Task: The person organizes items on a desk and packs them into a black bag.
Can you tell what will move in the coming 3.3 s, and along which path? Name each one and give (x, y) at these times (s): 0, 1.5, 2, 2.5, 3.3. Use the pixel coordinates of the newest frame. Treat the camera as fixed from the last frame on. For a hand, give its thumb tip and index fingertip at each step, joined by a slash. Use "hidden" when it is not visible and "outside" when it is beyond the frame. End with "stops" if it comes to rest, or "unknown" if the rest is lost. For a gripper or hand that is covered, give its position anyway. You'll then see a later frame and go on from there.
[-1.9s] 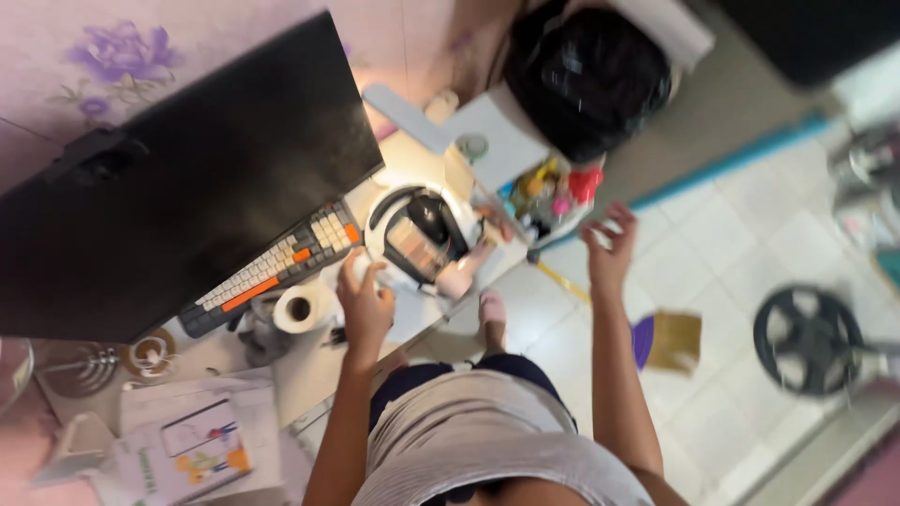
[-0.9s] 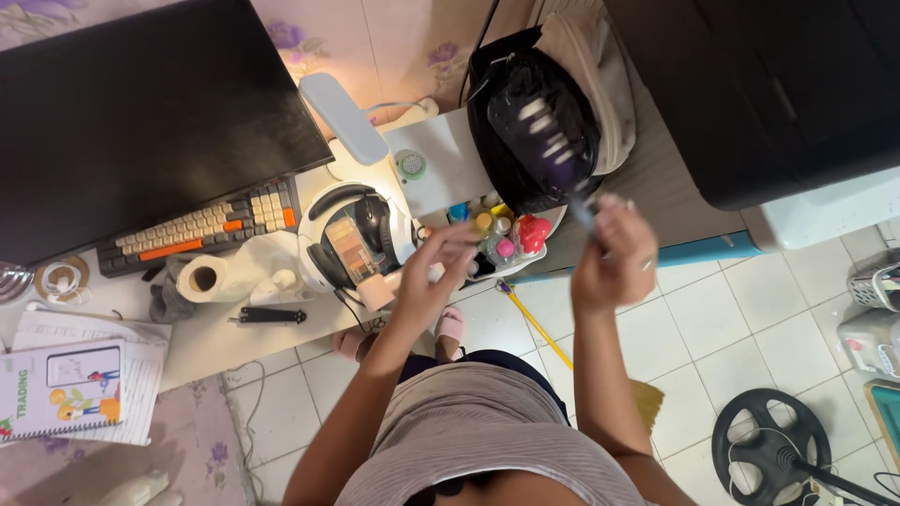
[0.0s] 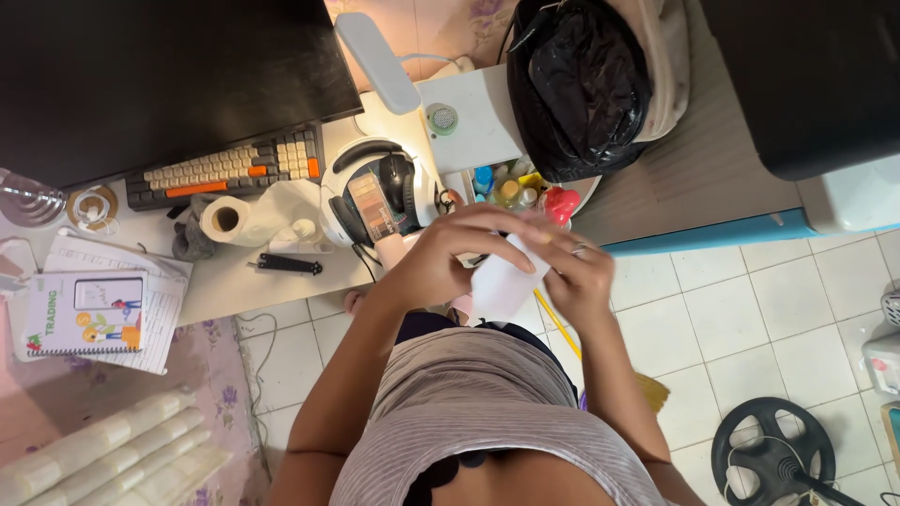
long white paper packet: (506, 278) (306, 245) (175, 280) (198, 281) (175, 267)
left hand: (505, 272)/(526, 253) (330, 290)/(338, 279) (196, 295)/(205, 294) (202, 268)/(192, 264) (277, 240)/(276, 224)
right hand: (536, 251)/(527, 233) (344, 210)/(335, 210) (231, 252)/(233, 258) (263, 304)/(272, 291) (514, 227)/(537, 206)

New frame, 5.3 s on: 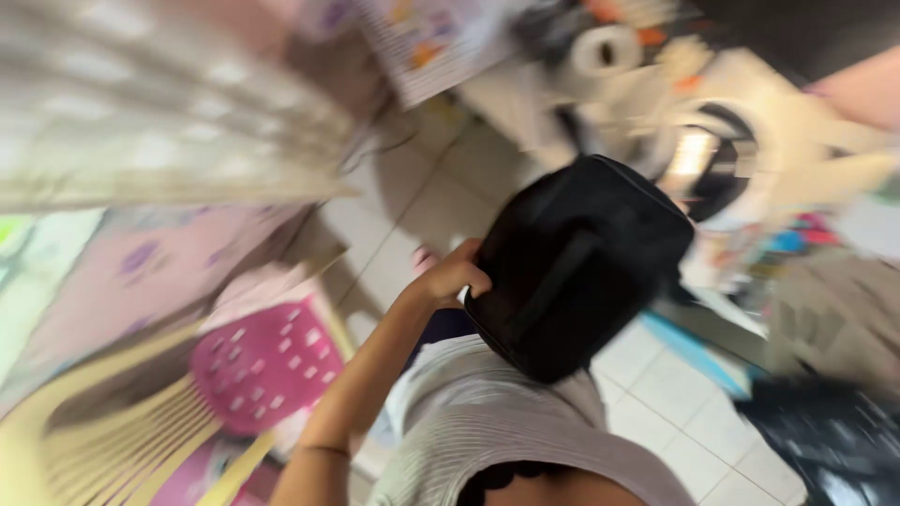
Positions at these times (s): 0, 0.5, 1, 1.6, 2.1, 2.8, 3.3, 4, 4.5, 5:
black case with handle: (579, 267) (362, 223) (385, 153) (396, 115) (374, 158) (388, 169) (408, 119) (418, 106) stops
glossy black pouch: hidden (428, 197) (442, 160) (422, 167) stops
beige fabric pouch: hidden (441, 174) (452, 143) (439, 148) (426, 153) stops
yellow cabinet door: hidden (413, 89) (413, 89) (413, 89) (402, 94) (353, 127) stops
left hand: (482, 287)/(503, 262) (350, 262)/(353, 255) (377, 186)/(379, 178) (402, 155)/(402, 147) (383, 195)/(380, 184) (377, 207)/(380, 194) (390, 138)/(388, 118) (411, 103)/(403, 97) (409, 103)/(403, 97) (414, 99)/(412, 99)

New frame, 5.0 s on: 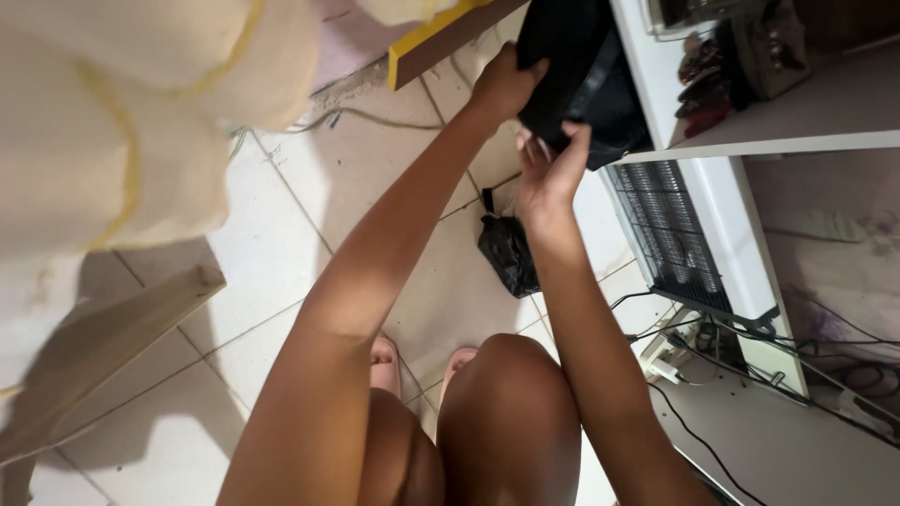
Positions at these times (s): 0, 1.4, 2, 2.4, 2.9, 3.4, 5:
black case with handle: (579, 82) (581, 89) (583, 88) (453, 167) (384, 245) (404, 203) (404, 203)
glossy black pouch: (508, 253) (508, 253) (508, 253) (517, 242) (516, 234) (528, 157) hidden
beige fabric pouch: (549, 223) (549, 223) (549, 223) (546, 184) (539, 187) (581, 141) hidden
left hand: (546, 62)/(528, 60) (565, 37)/(537, 28) (537, 62)/(518, 51) (394, 193)/(410, 162) (347, 274)/(351, 247) (527, 257)/(517, 155) (620, 14)/(613, 17)
right hand: (574, 124)/(553, 120) (571, 155)/(541, 154) (573, 147)/(554, 145) (500, 280)/(505, 230) (534, 245)/(548, 237) (534, 207)/(538, 206) (562, 103)/(596, 76)

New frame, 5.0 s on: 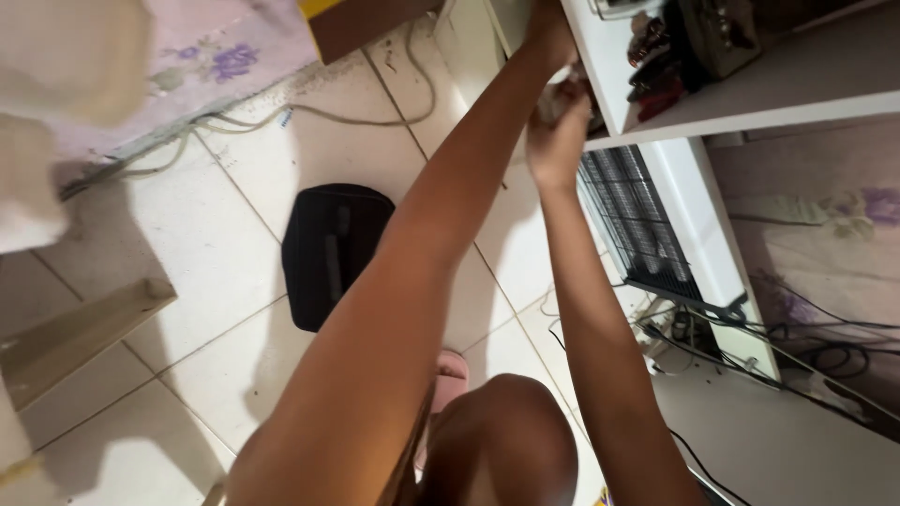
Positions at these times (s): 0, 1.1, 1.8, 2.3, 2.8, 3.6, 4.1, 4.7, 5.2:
black case with handle: (332, 250) (332, 250) (332, 250) (332, 250) (332, 250) (342, 232) (371, 157) hidden hidden
glossy black pouch: hidden (514, 33) (541, 39) (580, 66) (559, 35) hidden hidden hidden hidden
yellow cabinet door: (368, 22) (368, 22) (368, 22) (368, 22) (379, 0) (558, 50) (558, 50) hidden hidden
left hand: (584, 1)/(577, 4) (575, 83)/(554, 36) (550, 22)/outside (601, 29)/(592, 25) (370, 6)/outside (356, 240)/(352, 250) (444, 288)/(393, 312) unknown
right hand: (527, 96)/(561, 67) (580, 82)/(571, 86) (519, 262)/(516, 243) (524, 259)/(516, 249) (551, 269)/(543, 256) (467, 245)/(456, 239) (521, 285)/(508, 248) outside unknown

